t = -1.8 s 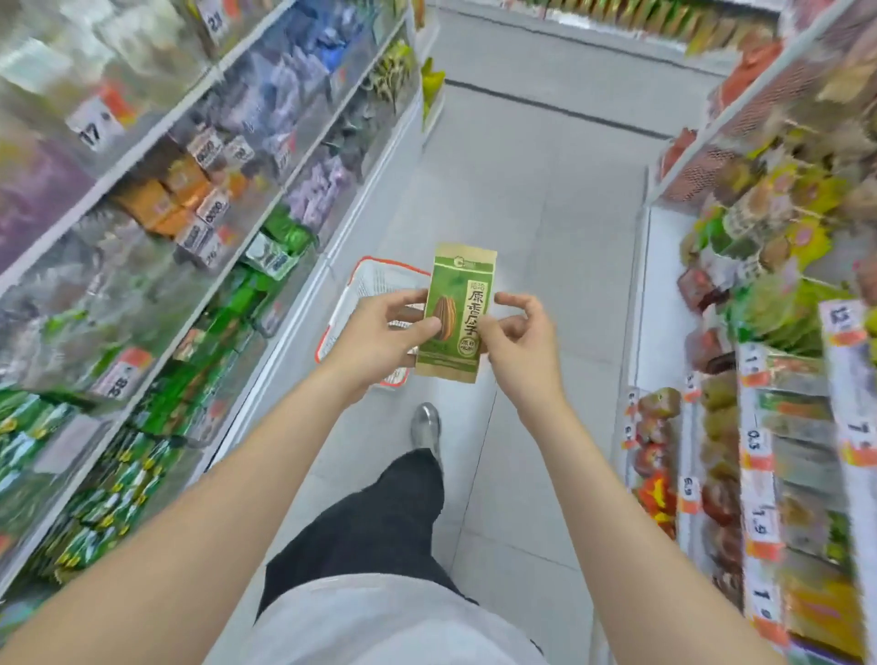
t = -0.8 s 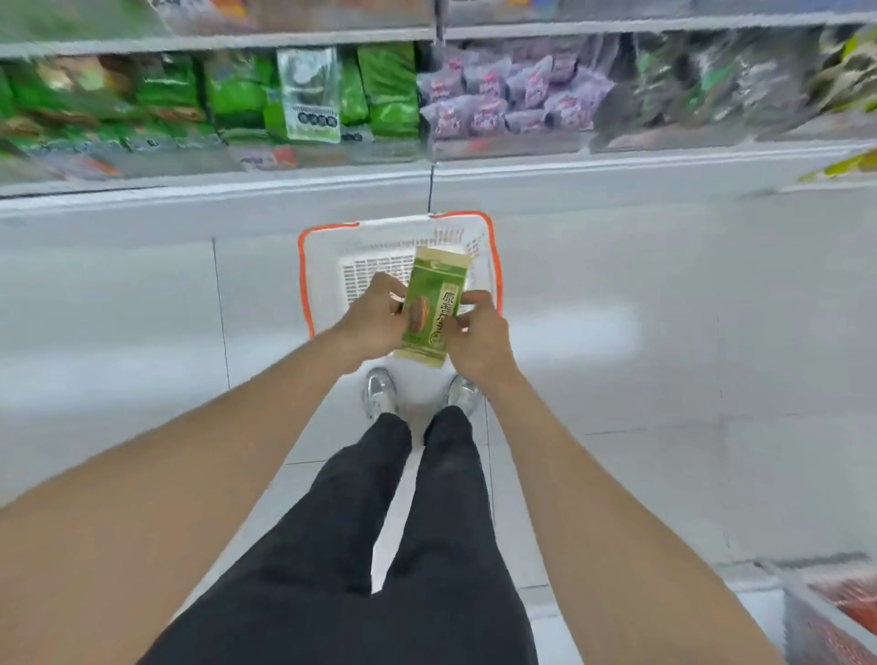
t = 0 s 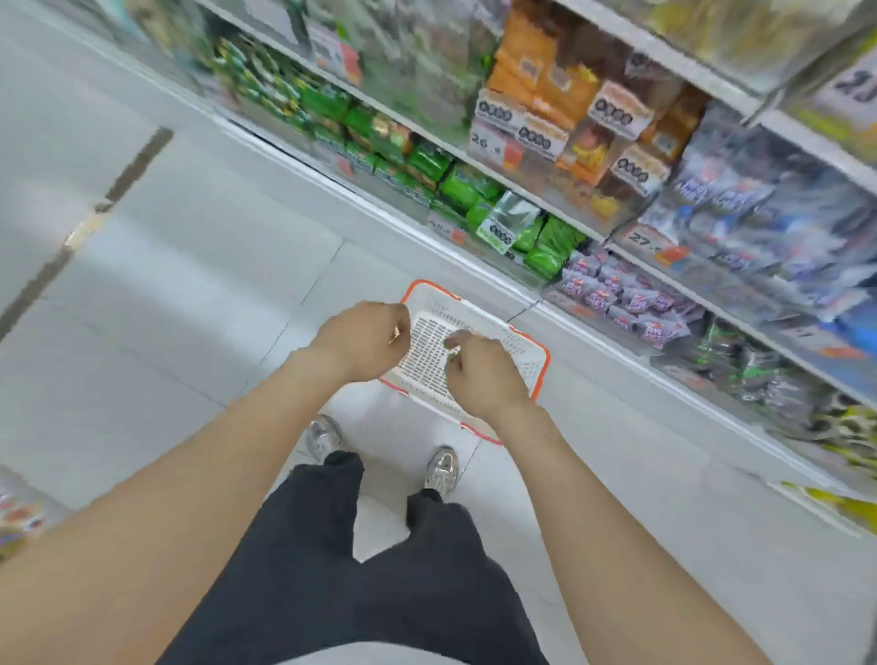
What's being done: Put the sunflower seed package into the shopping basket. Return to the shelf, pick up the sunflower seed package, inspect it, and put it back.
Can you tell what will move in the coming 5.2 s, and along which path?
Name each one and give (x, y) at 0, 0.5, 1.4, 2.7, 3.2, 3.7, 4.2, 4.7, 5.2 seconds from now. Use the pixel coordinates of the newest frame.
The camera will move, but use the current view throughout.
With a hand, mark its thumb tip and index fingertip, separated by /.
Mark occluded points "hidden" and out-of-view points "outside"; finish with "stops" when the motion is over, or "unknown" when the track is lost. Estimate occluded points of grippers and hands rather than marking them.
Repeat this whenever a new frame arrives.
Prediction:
green sunflower seed packet: (398, 376) (131, 390) hidden hidden hidden hidden hidden hidden hidden
left hand: (404, 332)/(402, 338) outside outside outside outside outside outside outside outside
right hand: (454, 358)/(447, 348) outside outside outside outside outside outside outside outside

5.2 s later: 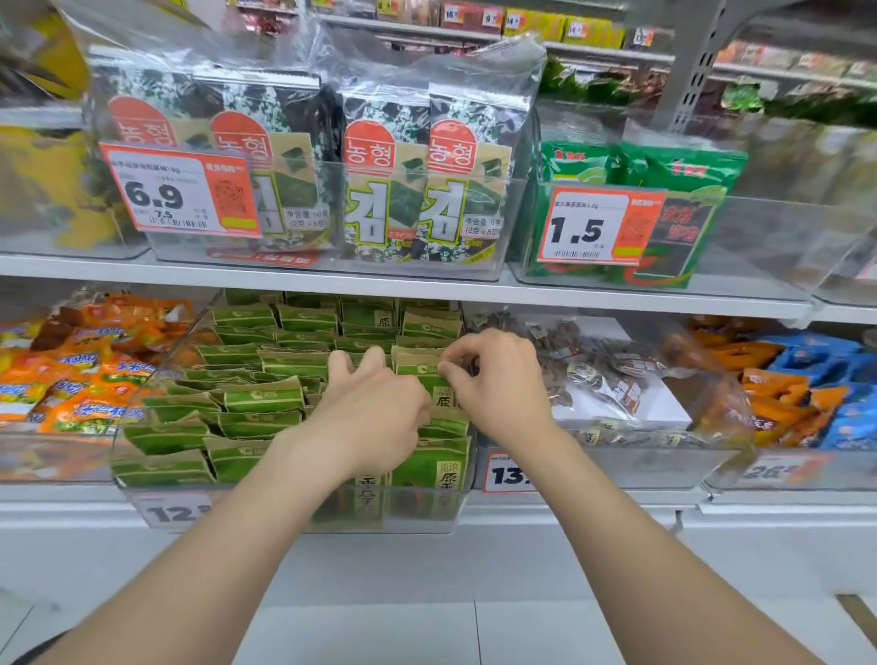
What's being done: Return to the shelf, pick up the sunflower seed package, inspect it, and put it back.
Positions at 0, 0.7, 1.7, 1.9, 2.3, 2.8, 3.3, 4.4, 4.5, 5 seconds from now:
green sunflower seed packet: (428, 380) (447, 350) (481, 354) (472, 354) (436, 336) (438, 321) (440, 344) (466, 336) (464, 344) (459, 355)
left hand: (411, 402)/(398, 435) (421, 398)/(414, 437) (466, 297)/(475, 323) (449, 303)/(466, 330) (405, 279)/(431, 298) (456, 381)/(424, 332) (420, 413)/(435, 351) (423, 382)/(430, 333) (448, 408)/(455, 339) (444, 417)/(459, 346)
right hand: (442, 362)/(440, 365) (485, 312)/(487, 309) (505, 301)/(474, 321) (499, 305)/(471, 329) (436, 358)/(453, 355) (460, 355)/(455, 382) (465, 376)/(441, 382) (508, 396)/(498, 359) (500, 392)/(477, 361) (465, 439)/(461, 339)

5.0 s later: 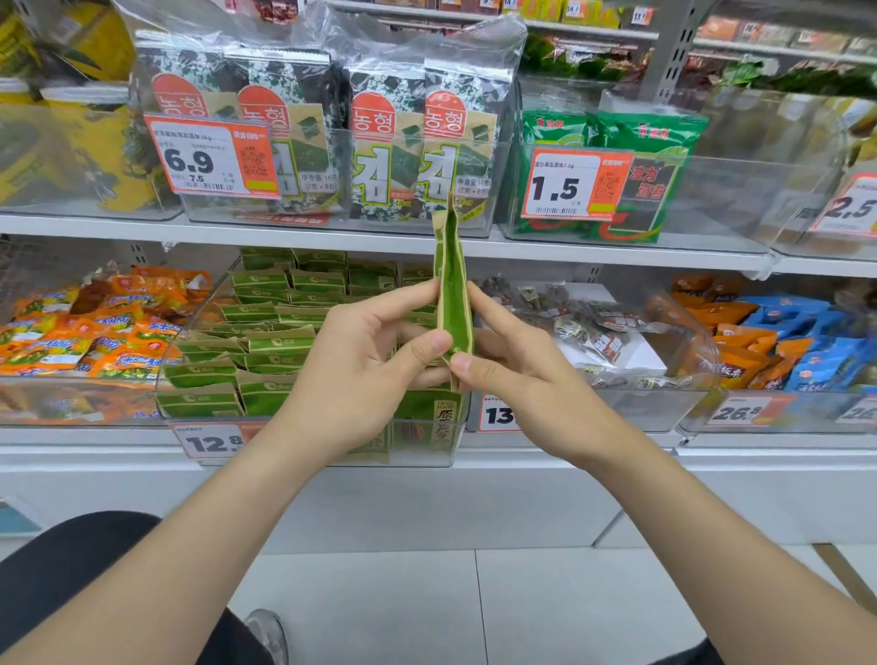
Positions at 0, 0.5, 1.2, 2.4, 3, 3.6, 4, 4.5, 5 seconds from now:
green sunflower seed packet: (452, 291) (444, 290) (466, 352) (485, 271) (477, 288) (427, 338) hidden hidden hidden
left hand: (440, 342)/(452, 283) (428, 335)/(429, 267) (439, 319)/(445, 336) (431, 359)/(418, 376) (428, 394)/(425, 350) (421, 368)/(420, 329) (426, 389)/(418, 329) (438, 381)/(416, 326) (424, 389)/(418, 391)
right hand: (458, 361)/(454, 279) (453, 352)/(460, 280) (476, 316)/(470, 304) (501, 303)/(541, 242) (496, 311)/(520, 240) (456, 346)/(437, 351) (435, 385)/(419, 334) (436, 364)/(414, 334) (429, 371)/(432, 358)

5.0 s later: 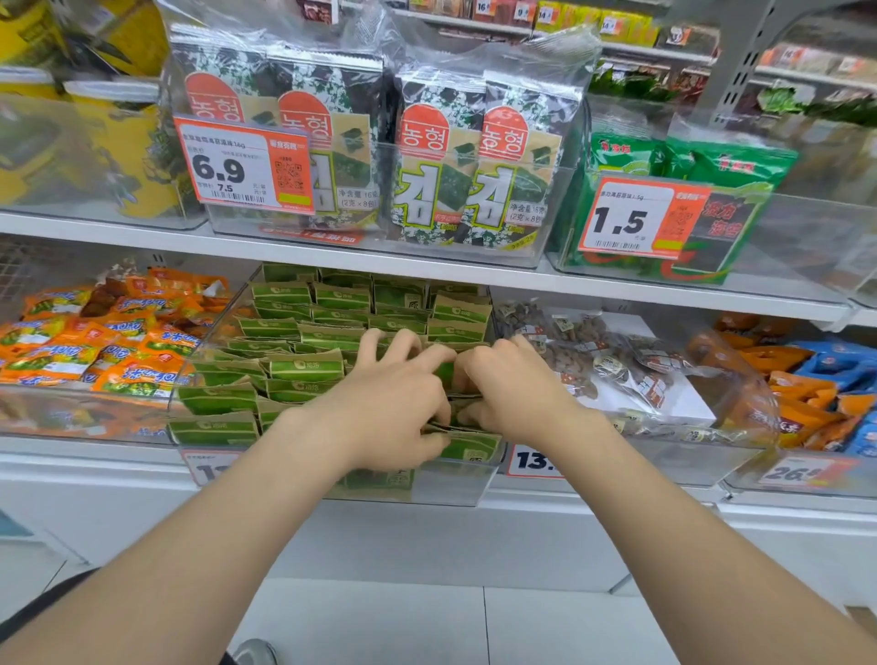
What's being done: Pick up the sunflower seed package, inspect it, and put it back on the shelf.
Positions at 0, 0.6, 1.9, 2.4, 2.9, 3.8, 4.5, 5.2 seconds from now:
green sunflower seed packet: hidden hidden (534, 331) (511, 354) (458, 288) (481, 316) (495, 297) (488, 313)
left hand: (457, 432)/(447, 431) (472, 421)/(444, 364) (547, 292)/(531, 274) (519, 290)/(528, 308) (444, 250)/(470, 269) (499, 386)/(456, 311) (478, 373)/(483, 292) (483, 390)/(480, 294)
right hand: (459, 406)/(463, 393) (462, 359)/(488, 383) (605, 248)/(551, 298) (549, 279)/(528, 329) (482, 343)/(502, 343) (522, 337)/(512, 373) (532, 350)/(540, 314) (517, 385)/(482, 350)

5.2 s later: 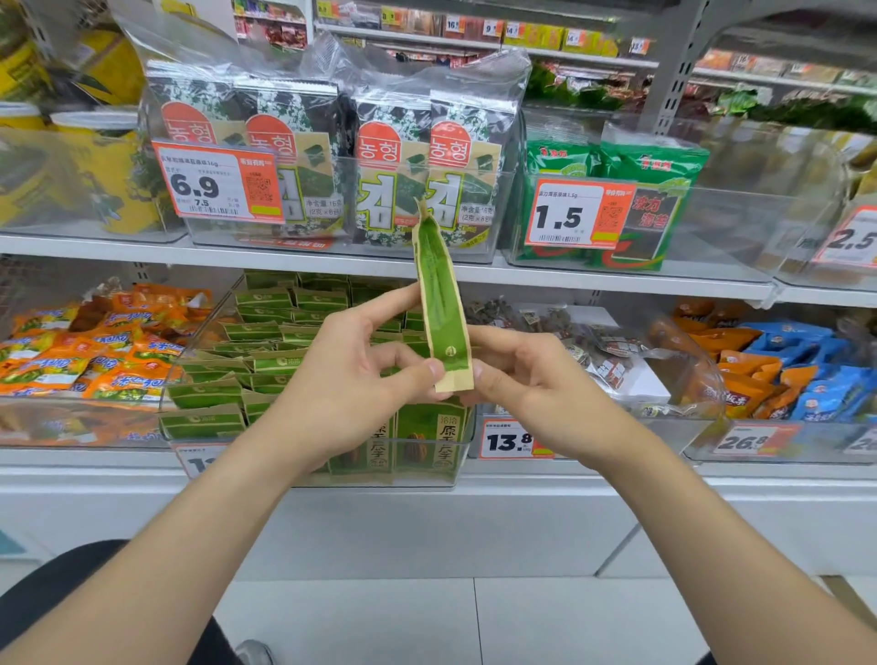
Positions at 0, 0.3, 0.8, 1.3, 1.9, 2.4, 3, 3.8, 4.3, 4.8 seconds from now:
green sunflower seed packet: (443, 303) (454, 314) (466, 354) (487, 345) (491, 302) (504, 298) (450, 326) (421, 350) hidden hidden
left hand: (439, 371)/(434, 286) (449, 386)/(450, 277) (451, 325)/(461, 325) (471, 375)/(472, 320) (439, 328)/(450, 295) (436, 383)/(427, 391) (430, 402)/(430, 331) (424, 406)/(427, 325) (429, 405)/(412, 326) (440, 386)/(418, 334)
right hand: (473, 366)/(440, 338) (468, 323)/(467, 297) (456, 319)/(445, 303) (459, 321)/(489, 280) (530, 302)/(524, 275) (538, 297)/(532, 294) (487, 332)/(484, 334) (436, 392)/(428, 368) (443, 354)/(421, 322) (442, 369)/(421, 357)

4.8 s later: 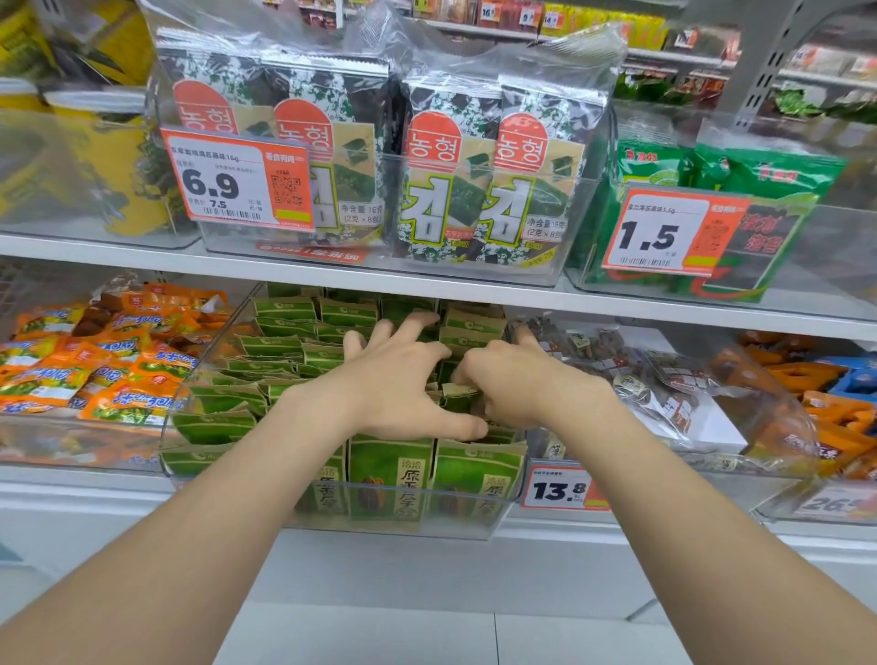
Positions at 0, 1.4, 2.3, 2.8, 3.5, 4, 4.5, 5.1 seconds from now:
green sunflower seed packet: hidden (495, 353) (526, 362) (506, 333) (533, 321) (537, 316) (553, 327) (549, 320)
left hand: (486, 429)/(457, 359) (440, 381)/(442, 414) (519, 293)/(529, 316) (489, 273)/(506, 288) (538, 393)/(499, 340) (520, 361)/(501, 332) (486, 343)/(508, 296) (521, 401)/(534, 287)
right hand: (483, 401)/(457, 384) (530, 324)/(540, 324) (579, 297)/(545, 301) (529, 326)/(526, 319) (571, 350)/(541, 373) (586, 344)/(571, 359) (592, 359)/(576, 347) (553, 379)/(543, 332)

